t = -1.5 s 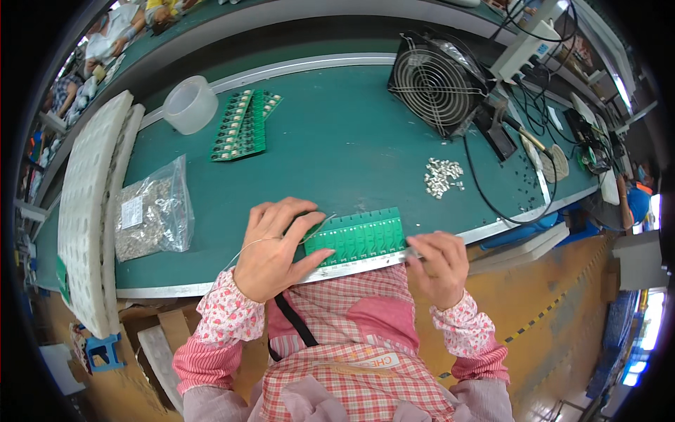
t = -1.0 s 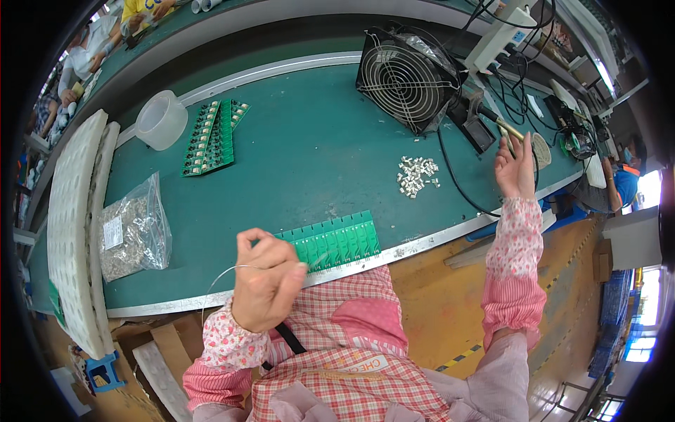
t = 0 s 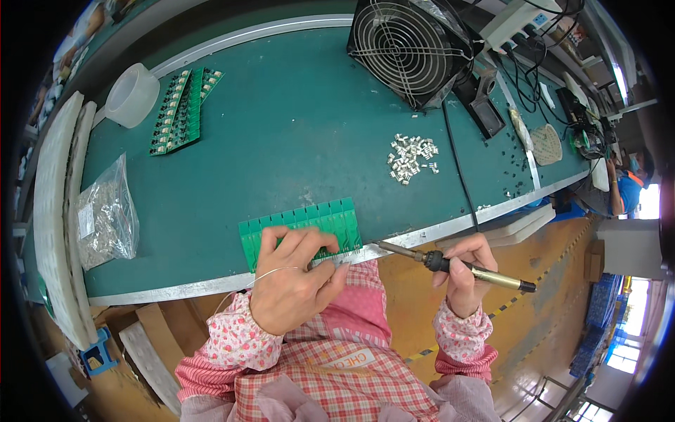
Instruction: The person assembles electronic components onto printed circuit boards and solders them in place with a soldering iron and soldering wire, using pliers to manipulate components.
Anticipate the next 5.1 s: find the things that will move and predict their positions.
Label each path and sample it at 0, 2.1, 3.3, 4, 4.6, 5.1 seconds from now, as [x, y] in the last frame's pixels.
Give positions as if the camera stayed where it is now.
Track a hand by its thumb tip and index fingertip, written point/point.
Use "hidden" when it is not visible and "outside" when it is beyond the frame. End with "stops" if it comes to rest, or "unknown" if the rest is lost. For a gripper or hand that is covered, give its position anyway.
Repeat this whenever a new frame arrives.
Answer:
soldering iron with gold handle: [448, 265] [419, 276] [419, 283] [400, 283] [403, 285] [382, 287]
thin solder wire: [280, 269] [280, 268] [272, 274] [273, 274] [266, 274] [261, 270]
left hand: [334, 270]/[322, 277] [334, 269]/[324, 276] [329, 275]/[316, 281] [326, 273]/[311, 279] [322, 277]/[307, 280] [317, 276]/[300, 279]
right hand: [453, 261]/[452, 253] [427, 266]/[432, 261] [432, 273]/[438, 264] [417, 273]/[424, 264] [423, 274]/[430, 266] [409, 275]/[414, 265]

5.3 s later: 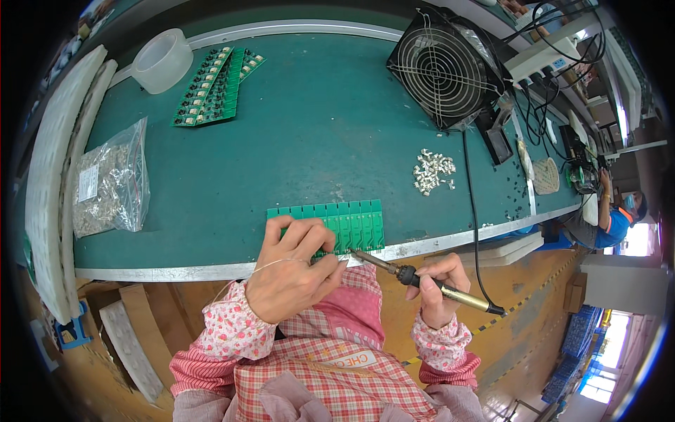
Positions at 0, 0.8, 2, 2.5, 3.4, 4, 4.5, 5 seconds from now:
soldering iron with gold handle: [419, 280] [424, 279] [424, 281] [382, 275] [404, 282] [407, 281] [395, 283] [393, 284]
thin solder wire: [280, 260] [264, 262] [257, 266] [268, 295] [251, 272] [247, 278] stops
left hand: [334, 270]/[320, 271] [320, 266]/[310, 267] [316, 272]/[304, 271] [319, 302]/[300, 301] [300, 278]/[284, 285] stops
right hand: [424, 277]/[427, 271] [428, 280]/[433, 272] [429, 282]/[434, 275] [374, 300]/[363, 288] [410, 279]/[412, 271] [411, 281]/[415, 272] [402, 280]/[405, 273] [401, 280]/[403, 273]

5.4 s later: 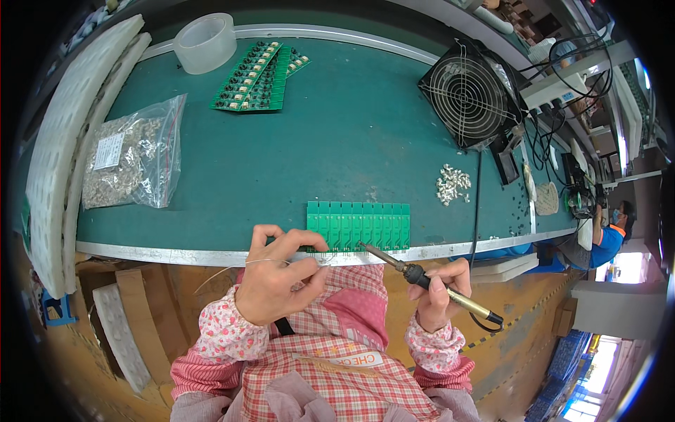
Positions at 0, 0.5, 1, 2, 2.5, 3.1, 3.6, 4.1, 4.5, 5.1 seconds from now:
green circuit board panel: [359, 226] [359, 226] [359, 226] [359, 226] [359, 226] [359, 226] [359, 226] [358, 228] [357, 222] [347, 189]
soldering iron with gold handle: [425, 281] [407, 280] [404, 284] [397, 281] [396, 283] [388, 282] [387, 285] [429, 260] [420, 200] [389, 227]
thin solder wire: [264, 261] [264, 260] [264, 263] [258, 254] [257, 251] [251, 245] [253, 248] [253, 246] [256, 209] [297, 141]
left hand: [319, 273]/[304, 280] [317, 272]/[303, 279] [319, 270]/[305, 277] [312, 271]/[301, 275] [313, 268]/[300, 274] [307, 269]/[292, 275] [307, 266]/[292, 275] [306, 265]/[294, 270] [306, 218]/[295, 216] [344, 156]/[343, 145]
right hand: [433, 280]/[436, 273] [415, 274]/[416, 271] [410, 281]/[413, 275] [404, 277]/[406, 272] [401, 282]/[405, 275] [392, 281]/[395, 273] [390, 281]/[395, 274] [436, 268]/[435, 256] [411, 223]/[419, 193] [371, 251]/[387, 223]

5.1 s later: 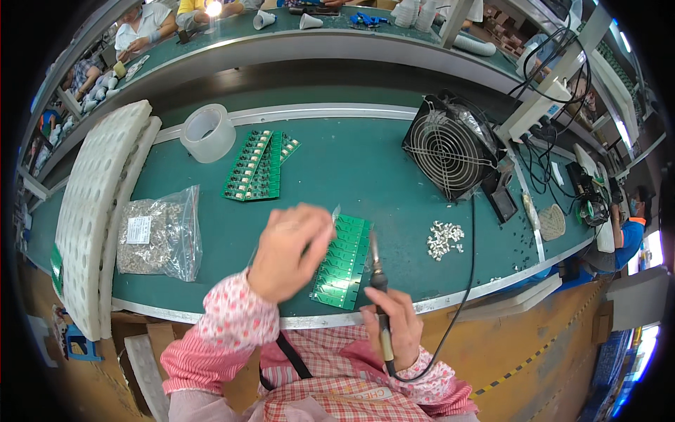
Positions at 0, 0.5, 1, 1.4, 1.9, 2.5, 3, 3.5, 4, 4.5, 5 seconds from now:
soldering iron with gold handle: [380, 290] [386, 262] [402, 250] [400, 253] [394, 255] [388, 264] [389, 260] [387, 262] [387, 257] [367, 254] [386, 257]
thin solder wire: [290, 228] [288, 214] [287, 202] [282, 209] [283, 211] [283, 213] [283, 212] [285, 214] [289, 209] [285, 248] [221, 260]
left hand: [330, 237]/[329, 226] [313, 276]/[306, 273] [322, 215]/[316, 220] [314, 229]/[302, 230] [318, 231]/[307, 233] [320, 232]/[306, 234] [322, 232]/[313, 231] [324, 231]/[315, 230] [326, 229]/[319, 226] [334, 273]/[326, 266] [281, 262]/[269, 263]
right hand: [367, 311]/[374, 288] [370, 287]/[371, 276] [387, 269]/[393, 249] [410, 250]/[404, 249] [401, 251]/[400, 250] [385, 266]/[388, 262] [389, 260]/[390, 256] [386, 262]/[388, 257] [388, 257]/[388, 253] [358, 274]/[356, 262] [362, 281]/[374, 255]

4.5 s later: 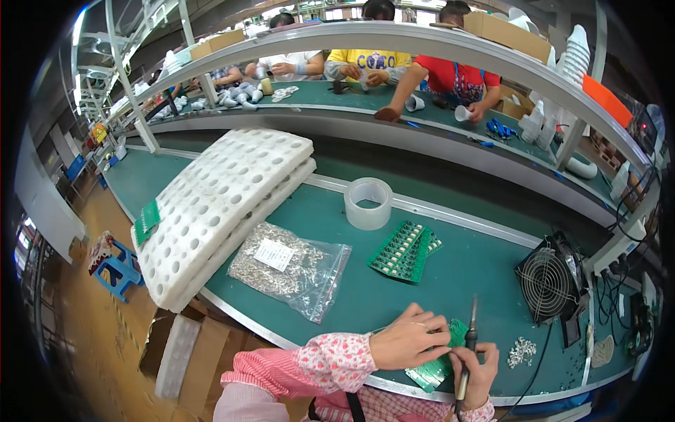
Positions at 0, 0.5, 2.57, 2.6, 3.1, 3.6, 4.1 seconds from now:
soldering iron with gold handle: [469, 346] [481, 352] [479, 361] stops
thin solder wire: [413, 323] [356, 312] [408, 297] stops
left hand: [443, 353]/[440, 346] [407, 332]/[398, 330] [436, 321]/[429, 320] stops
right hand: [454, 360]/[460, 350] [454, 366]/[474, 348] [476, 358]/[482, 357] stops

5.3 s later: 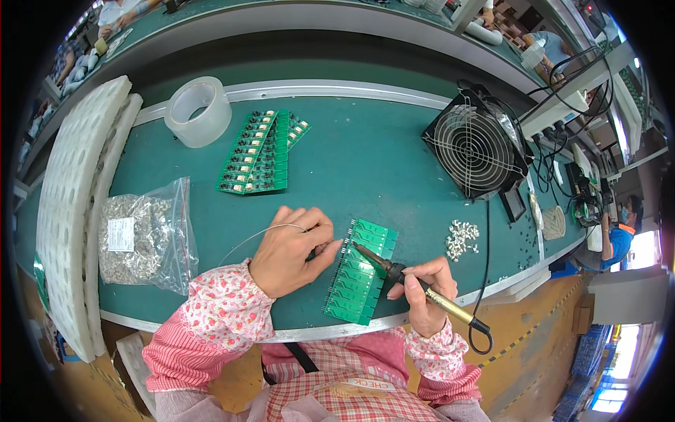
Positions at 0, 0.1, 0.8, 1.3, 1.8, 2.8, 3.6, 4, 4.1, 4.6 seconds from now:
soldering iron with gold handle: [409, 281] [409, 281] [410, 279] [407, 281] [415, 288] [405, 291] [405, 289] [405, 291] [411, 290] [377, 308]
thin solder wire: [278, 226] [278, 225] [283, 225] [285, 224] [276, 225] [281, 231] [285, 231] [285, 233] [279, 230] [265, 317]
left hand: [332, 246]/[324, 248] [332, 246]/[324, 247] [337, 245]/[329, 243] [338, 246]/[331, 243] [331, 246]/[320, 249] [337, 256]/[326, 255] [339, 255]/[329, 253] [339, 255]/[330, 253] [336, 253]/[328, 250] [332, 326]/[320, 322]
right hand: [406, 276]/[410, 273] [406, 276]/[410, 273] [407, 274]/[411, 271] [403, 277]/[408, 274] [418, 284]/[420, 282] [402, 288]/[409, 286] [404, 287]/[411, 281] [405, 289]/[411, 283] [408, 291]/[412, 287] [370, 328]/[363, 320]

